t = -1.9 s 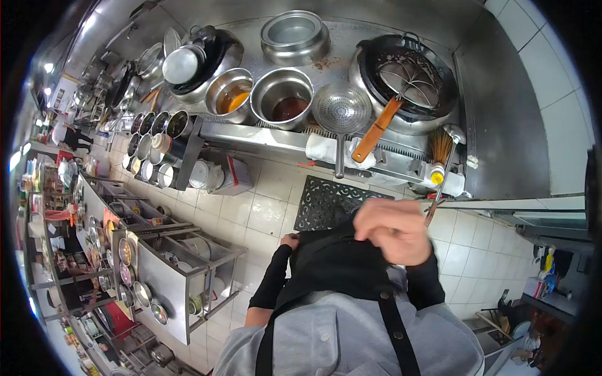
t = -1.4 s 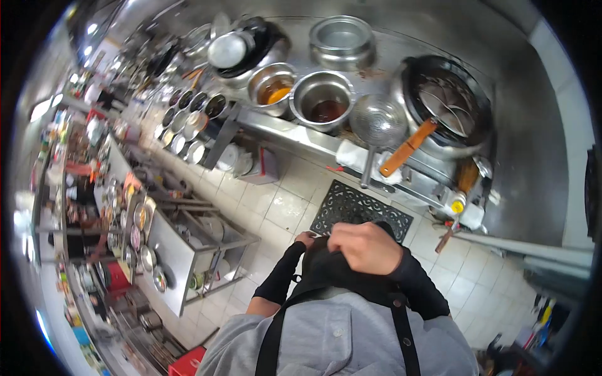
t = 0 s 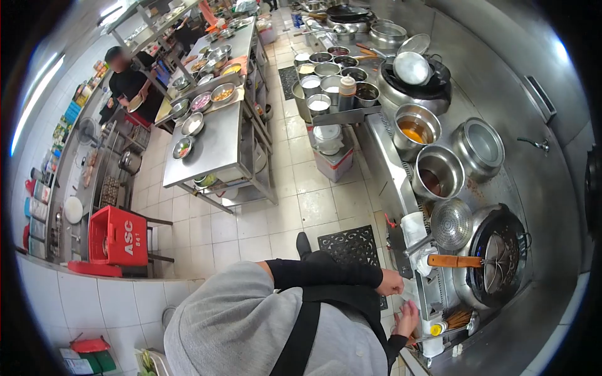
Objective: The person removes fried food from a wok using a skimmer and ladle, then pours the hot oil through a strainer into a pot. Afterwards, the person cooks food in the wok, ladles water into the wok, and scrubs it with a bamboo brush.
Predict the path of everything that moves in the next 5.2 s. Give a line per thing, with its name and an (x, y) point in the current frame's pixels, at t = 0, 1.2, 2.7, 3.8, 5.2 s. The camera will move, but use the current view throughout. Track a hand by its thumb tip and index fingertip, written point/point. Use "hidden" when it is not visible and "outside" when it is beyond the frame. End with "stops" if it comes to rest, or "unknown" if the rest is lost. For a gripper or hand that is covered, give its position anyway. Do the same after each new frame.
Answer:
wooden-handled mesh skimmer: (487, 262) (497, 273) (509, 279) (513, 243) (496, 256)
long steel ladle: (453, 332) (493, 337) (509, 328) (508, 290) (493, 295)
golden fried food piece: hidden hidden (501, 288) (510, 256) (505, 257)
left hand: (394, 293)/(396, 293) (450, 287)/(460, 272) (475, 314)/(473, 312) (472, 247)/(478, 250) (462, 268)/(466, 271)
right hand: (406, 306)/(411, 301) (453, 340)/(454, 338) (476, 338)/(475, 339) (474, 311)/(472, 314) (455, 324)/(458, 322)

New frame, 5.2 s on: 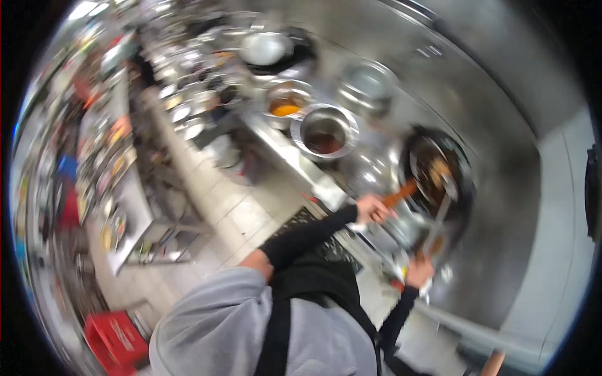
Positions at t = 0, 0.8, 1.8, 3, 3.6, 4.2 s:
left hand: (386, 211)/(394, 209) (259, 220)/(266, 218) (198, 275)/(201, 277) (184, 216)/(186, 218) (188, 214)/(190, 212) (192, 233)/(194, 235)
right hand: (415, 262)/(418, 258) (382, 288)/(390, 290) (235, 210)/(236, 208) (247, 183)/(248, 184) (235, 172)/(234, 174) (227, 174)/(230, 174)

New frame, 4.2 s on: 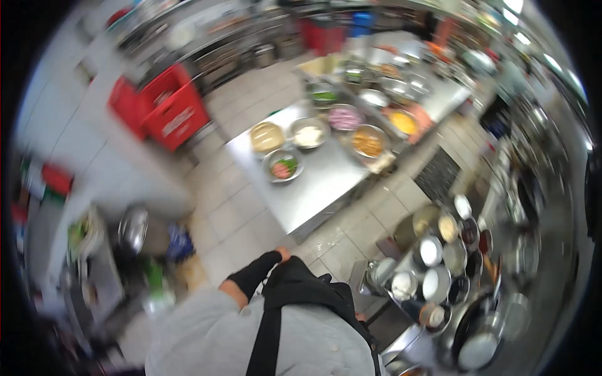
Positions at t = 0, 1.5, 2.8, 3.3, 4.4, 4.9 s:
left hand: (284, 261)/(283, 262) (279, 271)/(276, 273) (300, 263)/(296, 263) stops
right hand: (348, 315)/(348, 314) (346, 298)/(349, 298) (348, 321)/(347, 316) (341, 322)/(341, 323) stops

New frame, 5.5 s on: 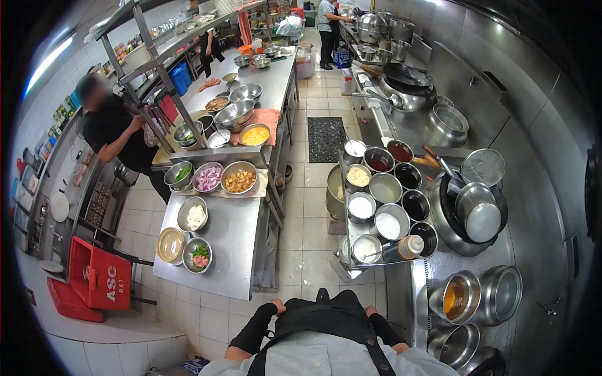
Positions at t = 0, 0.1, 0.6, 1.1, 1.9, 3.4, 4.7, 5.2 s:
left hand: (283, 310)/(281, 312) (283, 310)/(281, 313) (282, 312)/(279, 313) (279, 314)/(276, 314) (281, 313)/(278, 314) (278, 317)/(276, 317) outside outside
right hand: (358, 311)/(360, 311) (359, 311)/(360, 311) (349, 304)/(349, 302) (322, 314)/(318, 316) (359, 321)/(362, 317) (354, 324)/(351, 325) outside outside

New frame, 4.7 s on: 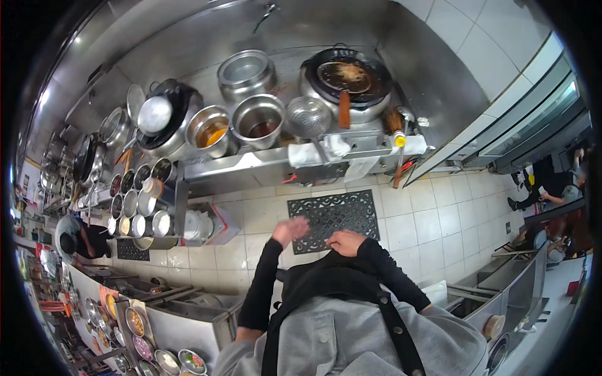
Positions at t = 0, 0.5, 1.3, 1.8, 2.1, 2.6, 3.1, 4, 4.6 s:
wooden-handled mesh skimmer: (343, 85) (352, 77) (340, 67) (336, 65) (319, 62) (241, 84) (231, 109) (257, 127) (259, 121)
long steel ladle: (408, 143) (417, 137) (378, 64) (365, 63) (367, 63) (327, 76) (296, 101) (381, 66) (416, 108)
golden fried food piece: (349, 72) (349, 72) (343, 62) (344, 64) (333, 68) (264, 101) (257, 137) hidden hidden
left hand: (295, 220)/(303, 219) (363, 103)/(365, 101) (354, 125)/(352, 118) (339, 130)/(340, 119) (344, 121)/(343, 114) (316, 155)/(307, 147) (316, 160)/(307, 156) (294, 205)/(284, 199) (342, 139)/(320, 137)
right hand: (334, 246)/(329, 244) (389, 177)/(390, 178) (377, 100)/(379, 103) (369, 87)/(369, 89) (382, 92)/(377, 92) (354, 97)/(351, 100) (313, 111)/(317, 109) (404, 108)/(403, 98) (423, 140)/(423, 134)

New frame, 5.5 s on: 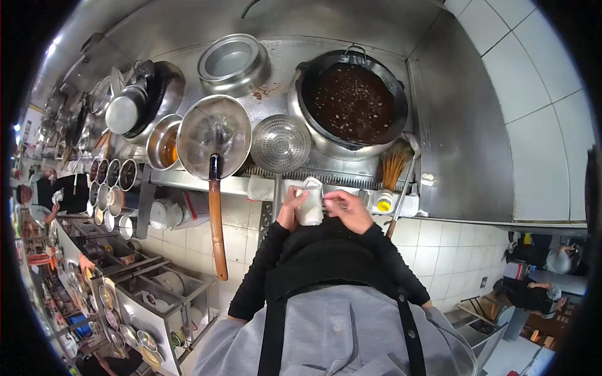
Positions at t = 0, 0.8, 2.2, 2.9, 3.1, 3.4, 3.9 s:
long steel ladle: (407, 180) (407, 180) (411, 70) (394, 67) stops
black wok: (353, 100) (353, 100) (357, 101) (357, 100) (358, 103) (357, 111) (351, 124)
folded white cloth: (309, 201) (347, 187) (352, 151) (351, 154) (353, 158) (358, 166) (351, 180)
left hand: (304, 191)/(307, 187) (349, 180)/(350, 184) (352, 141)/(354, 146) (351, 146)/(353, 148) (357, 150)/(357, 153) (357, 156)/(357, 159) (351, 168)/(352, 171)
right hand: (329, 203)/(328, 199) (389, 195)/(380, 185) (424, 103)/(430, 101) (420, 93)/(429, 90) (428, 93)/(438, 90) (432, 90)/(440, 87) (433, 88)/(438, 81)

